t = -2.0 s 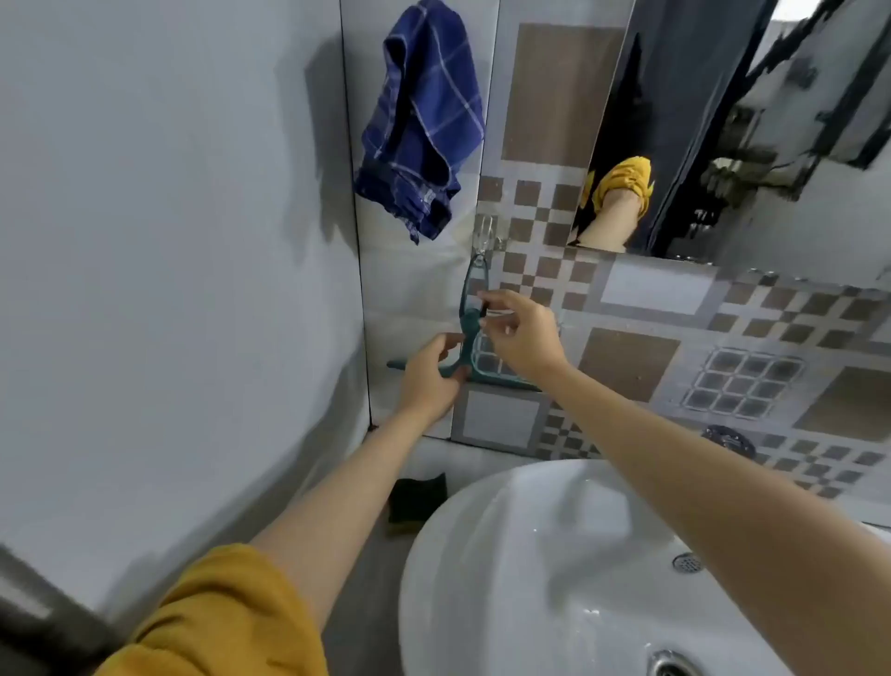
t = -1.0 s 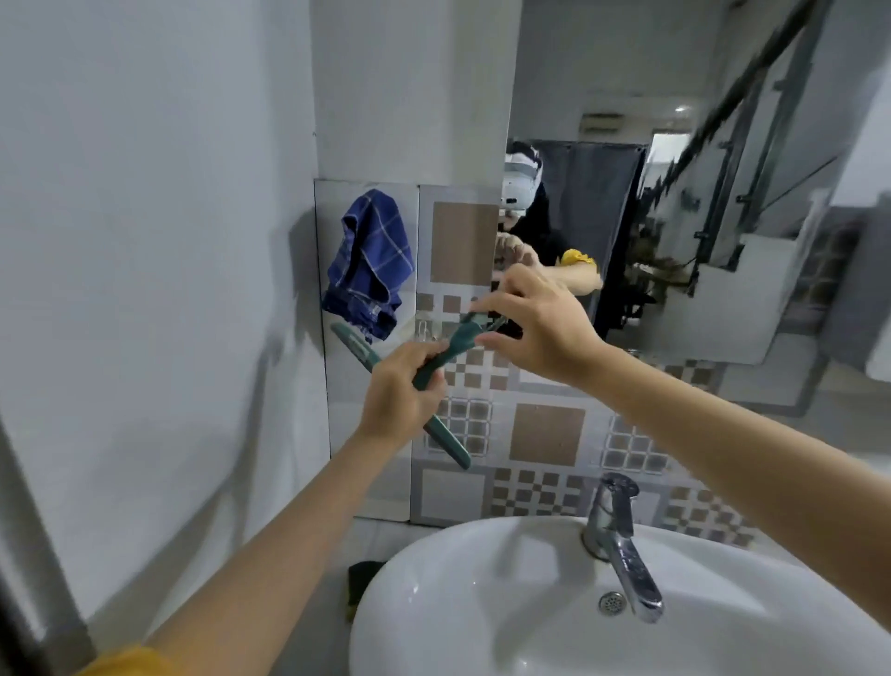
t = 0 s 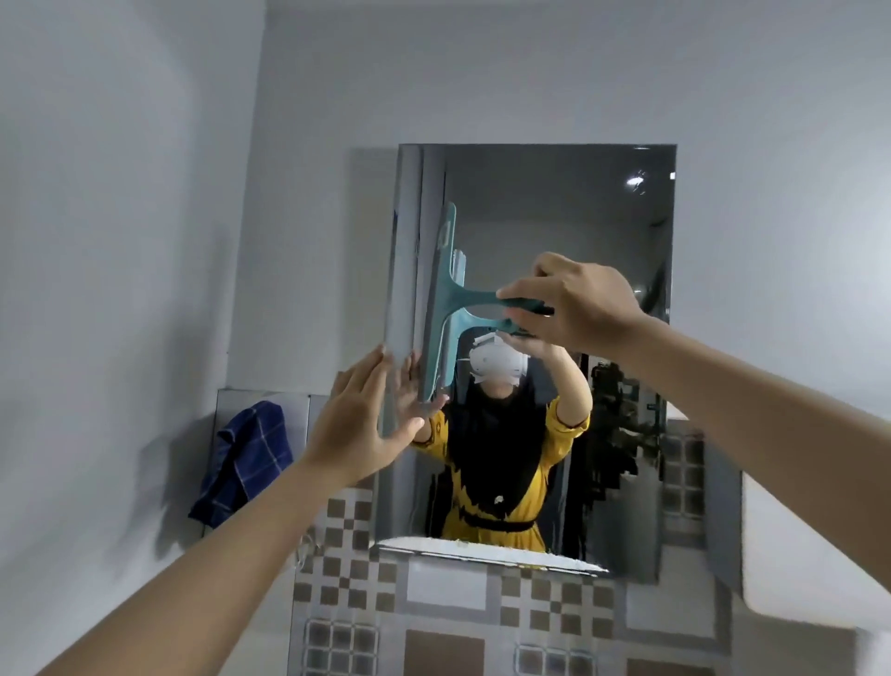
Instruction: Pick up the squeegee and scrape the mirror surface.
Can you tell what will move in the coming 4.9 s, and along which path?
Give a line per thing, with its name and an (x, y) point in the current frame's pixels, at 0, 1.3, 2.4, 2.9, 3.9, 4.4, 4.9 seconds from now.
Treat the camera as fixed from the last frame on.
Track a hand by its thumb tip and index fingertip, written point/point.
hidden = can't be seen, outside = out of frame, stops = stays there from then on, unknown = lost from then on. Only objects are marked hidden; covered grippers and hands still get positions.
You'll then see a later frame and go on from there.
teal squeegee: (462, 297) (461, 198) (641, 210) (629, 206) (553, 267) (478, 266) (437, 266)
left hand: (421, 422)/(391, 354) (386, 407)/(386, 345) (385, 399)/(386, 347) (372, 397)/(365, 332) (372, 441)/(381, 366) (381, 445)/(384, 372) (379, 452)/(383, 378)
right hand: (506, 308)/(500, 295) (489, 197)/(485, 188) (682, 221)/(677, 218) (662, 223)/(660, 221) (519, 299)/(547, 288) (445, 292)/(471, 285) (407, 301)/(436, 284)

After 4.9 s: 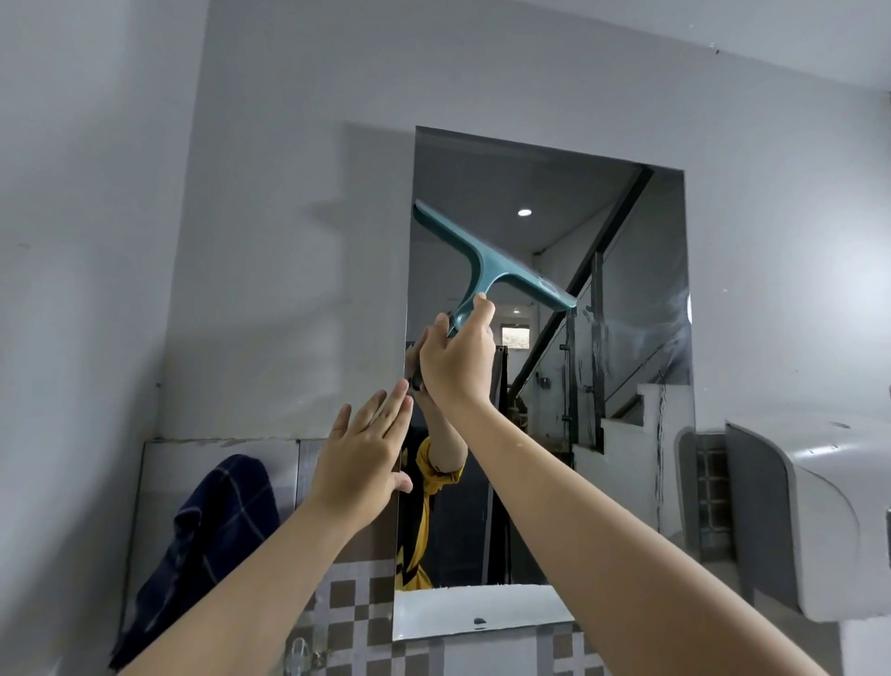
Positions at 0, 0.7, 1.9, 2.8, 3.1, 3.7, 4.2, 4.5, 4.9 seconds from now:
teal squeegee: (486, 273) (503, 287) (689, 354) (536, 378) (506, 382) (504, 391) (564, 406) (608, 422) (680, 448)
left hand: (399, 509)/(398, 411) (392, 511)/(397, 420) (414, 501)/(407, 419) (394, 571)/(397, 460) (394, 567)/(398, 458) (394, 569)/(397, 478) (402, 565)/(399, 473) (403, 570)/(398, 472) (397, 579)/(391, 477)
right hand: (448, 314)/(478, 294) (508, 346)/(516, 304) (711, 411)/(706, 376) (504, 409)/(516, 398) (475, 426)/(495, 405) (516, 462)/(521, 416) (610, 479)/(598, 436) (659, 492)/(645, 451) (732, 525)/(713, 479)

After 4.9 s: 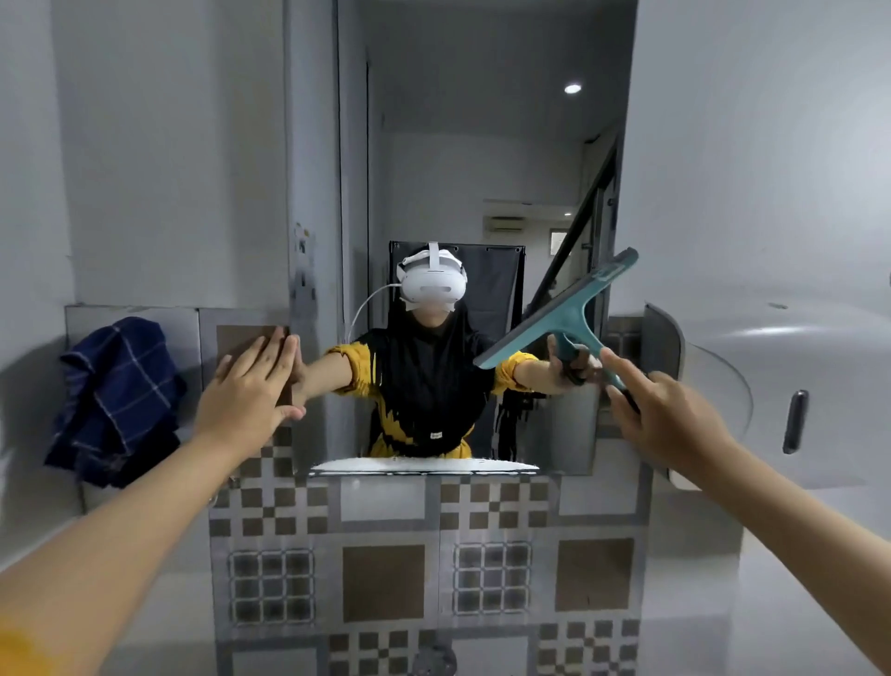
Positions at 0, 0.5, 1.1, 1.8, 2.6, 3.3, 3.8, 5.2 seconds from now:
teal squeegee: (575, 326) (561, 354) (544, 304) (445, 355) (360, 368) (448, 396) (525, 417) (446, 471)
left hand: (295, 429)/(287, 346) (300, 419)/(293, 339) (298, 423)/(292, 345) (298, 440)/(290, 362) (292, 468)/(291, 396) (290, 463)/(293, 406) stops
right hand: (610, 399)/(604, 357) (573, 422)/(579, 385) (544, 370)/(557, 343) (410, 384)/(429, 374) (340, 437)/(364, 403) (474, 476)/(472, 431) (553, 496)/(555, 453) (437, 518)/(442, 508)

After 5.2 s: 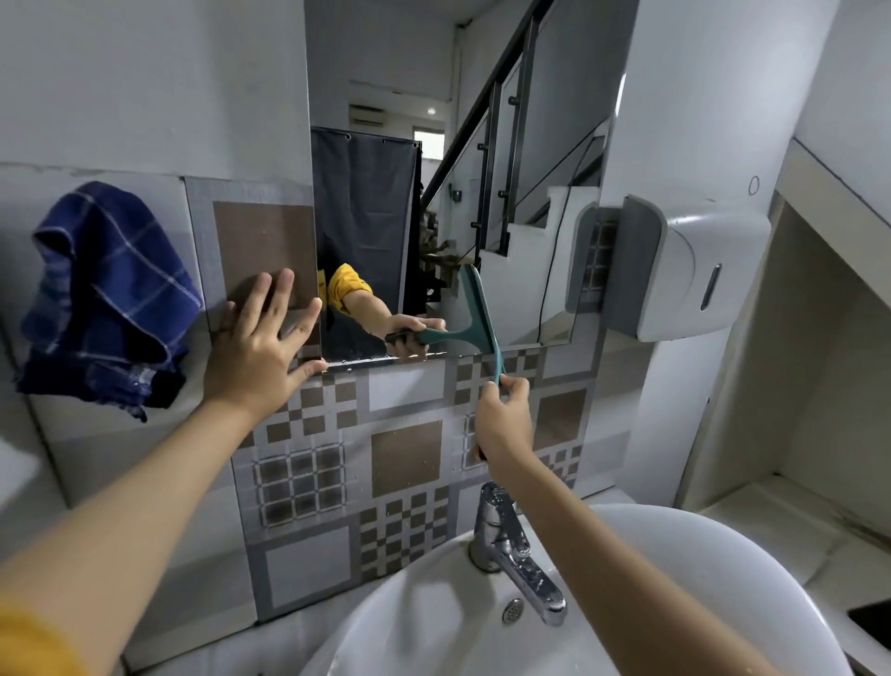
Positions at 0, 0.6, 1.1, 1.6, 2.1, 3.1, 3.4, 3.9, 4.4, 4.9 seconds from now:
teal squeegee: (494, 346) (438, 372) (404, 377) (398, 393) (404, 399) (371, 452) (297, 486) (237, 530) (240, 535) (245, 533)
left hand: (316, 365)/(310, 299) (318, 363)/(314, 299) (306, 375)/(296, 291) (286, 382)/(280, 296) (326, 380)/(311, 292) (404, 475)/(408, 443) (331, 514)/(333, 437) (256, 550)/(237, 488) (245, 549)/(235, 495) (247, 545)/(241, 490)
right hand: (494, 385)/(492, 378) (414, 409)/(417, 399) (372, 428)/(380, 407) (381, 458)/(391, 427) (409, 466)/(410, 436) (464, 412)/(446, 352) (346, 422)/(350, 343) (259, 474)/(255, 406) (247, 482)/(236, 420) (257, 478)/(248, 421)

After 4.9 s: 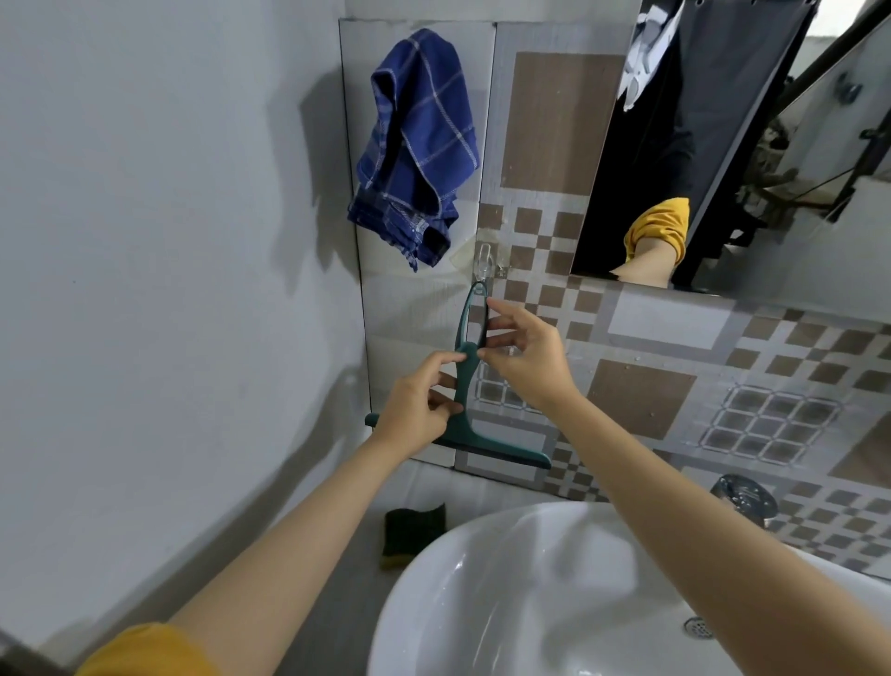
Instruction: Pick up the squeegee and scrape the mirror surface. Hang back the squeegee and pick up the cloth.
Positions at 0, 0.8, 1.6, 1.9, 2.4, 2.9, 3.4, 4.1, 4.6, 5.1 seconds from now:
teal squeegee: (461, 394) (467, 374) stops
blue plaid cloth: (415, 148) (424, 152) (424, 175) (430, 175) (441, 186) (587, 224) (721, 267) (741, 287) (709, 281) (688, 300)
left hand: (458, 403)/(466, 357) (379, 116)/(367, 90) (419, 82)/(417, 72) (422, 75)/(414, 50) (424, 64)/(440, 21) (534, 154)/(532, 87) (747, 205)/(790, 147) (841, 136)/(824, 172) (865, 170)/(819, 179) outside/(839, 104)
right hand: (481, 352)/(488, 299) (467, 126)/(471, 104) (440, 77)/(442, 64) (450, 63)/(446, 43) outside outside (869, 69)/outside outside/(887, 136) (824, 233)/(867, 168) (815, 216)/(833, 155)

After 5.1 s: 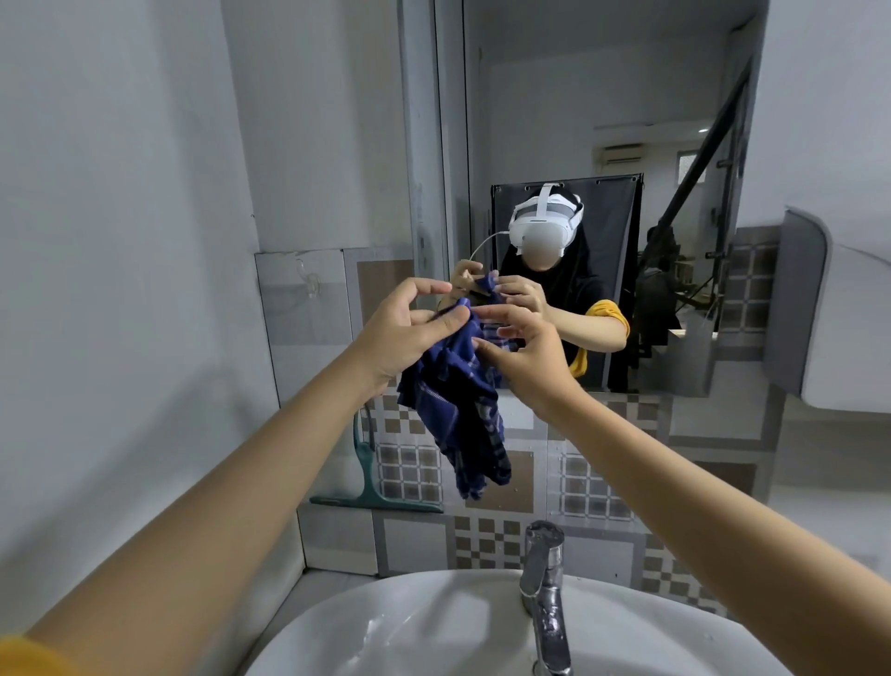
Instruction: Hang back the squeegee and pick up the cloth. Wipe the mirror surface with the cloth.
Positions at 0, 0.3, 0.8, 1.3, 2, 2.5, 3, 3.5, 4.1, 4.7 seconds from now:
blue plaid cloth: (455, 393) (449, 391) (473, 378) (501, 379) (514, 359) (506, 279) (516, 168) outside outside outside
left hand: (466, 314)/(455, 292) (445, 336)/(457, 306) (426, 324)/(432, 300) (440, 335)/(452, 302) (487, 364)/(497, 314) (491, 246)/(487, 222) (465, 162)/(459, 146) (462, 194)/(420, 112) (439, 217)/(407, 111) (436, 221)/(409, 115)
right hand: (469, 341)/(470, 311) (470, 348)/(473, 308) (485, 356)/(490, 315) (525, 359)/(537, 335) (518, 318)/(526, 312) (535, 242)/(534, 234) (550, 133)/(541, 97) outside outside outside

